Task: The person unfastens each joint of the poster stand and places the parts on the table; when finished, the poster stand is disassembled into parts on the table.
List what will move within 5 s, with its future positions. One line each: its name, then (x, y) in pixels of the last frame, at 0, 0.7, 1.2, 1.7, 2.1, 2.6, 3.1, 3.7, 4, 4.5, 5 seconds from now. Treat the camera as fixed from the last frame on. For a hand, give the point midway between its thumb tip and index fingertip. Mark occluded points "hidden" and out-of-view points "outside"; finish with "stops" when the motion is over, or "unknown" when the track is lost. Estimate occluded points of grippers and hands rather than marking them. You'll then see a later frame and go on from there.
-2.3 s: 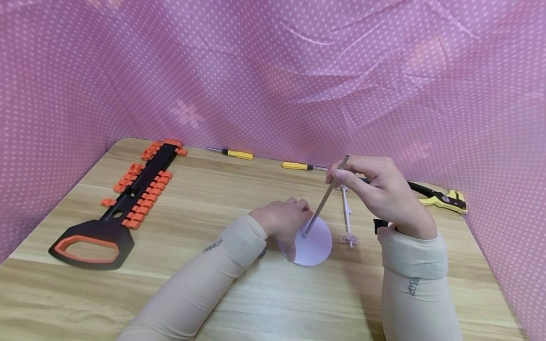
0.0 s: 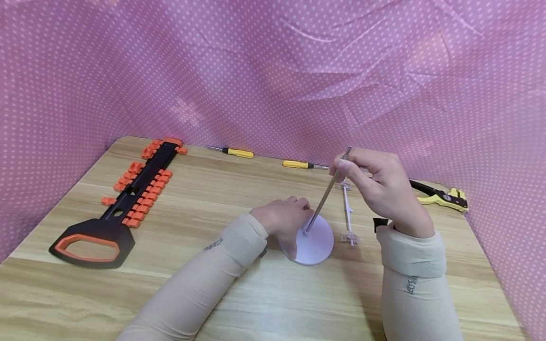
thin metal rod: (328, 190) (328, 190) (327, 191) (353, 188) (350, 184) (354, 180) (369, 171) (376, 174) (379, 177) (379, 184) (379, 189)
right hand: (332, 170) (332, 171) (332, 173) (356, 163) (356, 159) (361, 154) (374, 139) (380, 139) (381, 139) (377, 144) (373, 148)

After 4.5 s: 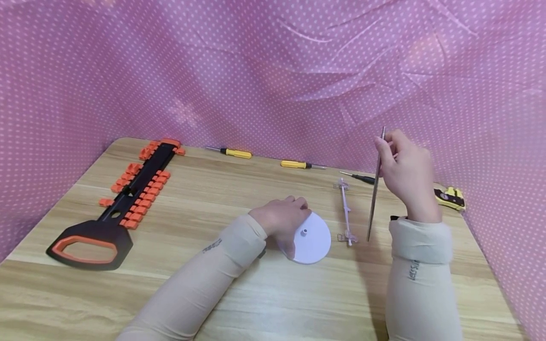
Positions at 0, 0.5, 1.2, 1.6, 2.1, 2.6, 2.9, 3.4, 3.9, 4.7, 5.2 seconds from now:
thin metal rod: (376, 184) (376, 188) (368, 195) (369, 202) (371, 208) (369, 213) (368, 217) (367, 221) (365, 226) (365, 231) (365, 231)
right hand: (374, 143) (370, 148) (366, 152) (363, 156) (359, 159) (356, 163) (356, 167) (353, 173) (352, 181) (351, 187) (351, 189)

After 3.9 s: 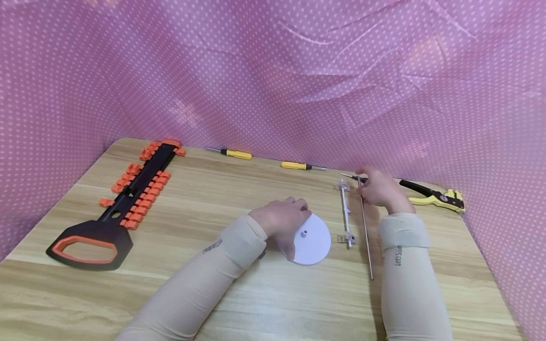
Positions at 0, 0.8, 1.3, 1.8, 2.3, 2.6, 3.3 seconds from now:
right hand: (352, 182) (351, 188) (351, 190) stops

